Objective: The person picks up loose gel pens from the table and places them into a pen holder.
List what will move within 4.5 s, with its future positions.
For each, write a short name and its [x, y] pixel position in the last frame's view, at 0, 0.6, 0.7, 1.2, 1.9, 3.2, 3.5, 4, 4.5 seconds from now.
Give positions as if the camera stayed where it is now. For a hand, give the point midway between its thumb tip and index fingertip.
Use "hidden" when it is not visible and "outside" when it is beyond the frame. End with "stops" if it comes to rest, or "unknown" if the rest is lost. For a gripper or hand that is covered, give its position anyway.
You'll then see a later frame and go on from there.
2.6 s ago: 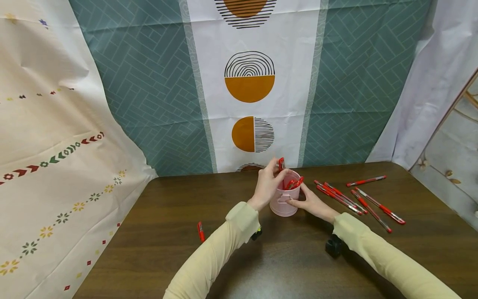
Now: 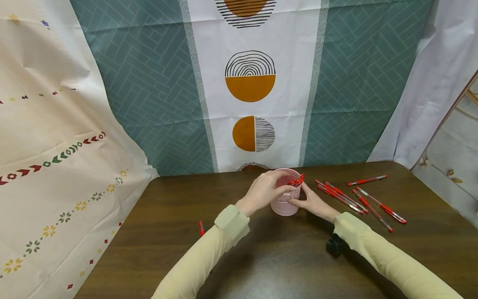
red gel pen: [202, 233] [202, 233] [202, 233] [202, 233] [202, 233] [205, 250] [198, 253] hidden hidden
left hand: [292, 182] [263, 176] [259, 179] [245, 185] [214, 206] [204, 230] [199, 232] [201, 221] [203, 210]

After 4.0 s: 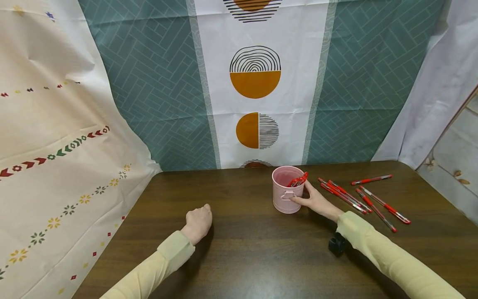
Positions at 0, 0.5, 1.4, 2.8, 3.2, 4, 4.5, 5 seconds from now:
red gel pen: hidden hidden [198, 207] [238, 171] [245, 165] [267, 162] [279, 164] [284, 170]
left hand: [203, 216] [205, 205] [214, 196] [240, 164] [248, 152] [266, 145] [280, 149] [285, 156]

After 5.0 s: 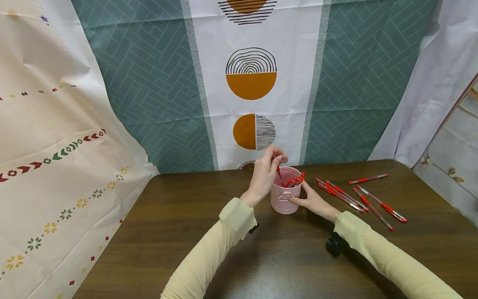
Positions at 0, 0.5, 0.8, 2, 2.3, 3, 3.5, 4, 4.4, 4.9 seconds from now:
left hand: [282, 157] [287, 164] [288, 171] [292, 176] [290, 174] [273, 167] [270, 182] [280, 187] [281, 186] [282, 184]

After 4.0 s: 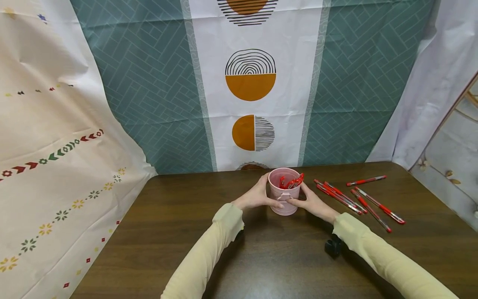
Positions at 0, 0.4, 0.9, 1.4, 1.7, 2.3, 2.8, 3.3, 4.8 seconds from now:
right hand: [288, 188] [289, 188] [290, 188] [290, 193] [299, 187] [331, 173] [353, 176] [351, 181] [365, 178]

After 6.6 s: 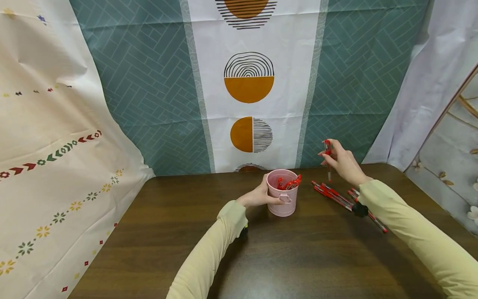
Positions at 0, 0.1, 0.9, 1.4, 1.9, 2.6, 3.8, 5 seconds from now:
red gel pen: [329, 160] [326, 159] [308, 150] [295, 156] [291, 164] [284, 174] [282, 181] hidden
right hand: [322, 150] [320, 147] [307, 133] [292, 143] [287, 151] [282, 170] [282, 177] [316, 157]

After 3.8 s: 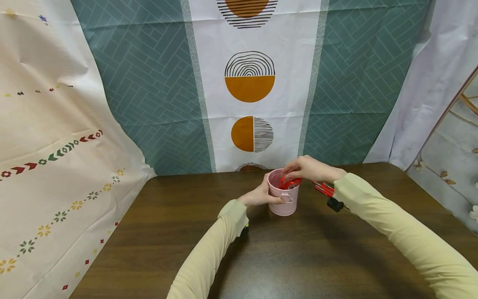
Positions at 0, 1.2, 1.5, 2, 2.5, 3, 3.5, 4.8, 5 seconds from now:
red gel pen: [370, 211] [370, 211] [370, 211] [370, 211] [370, 211] [365, 208] [364, 205] [351, 177] [346, 172]
right hand: [283, 176] [317, 156] [328, 160] [344, 178] [353, 197] [354, 200] [352, 197] [342, 155] [337, 151]

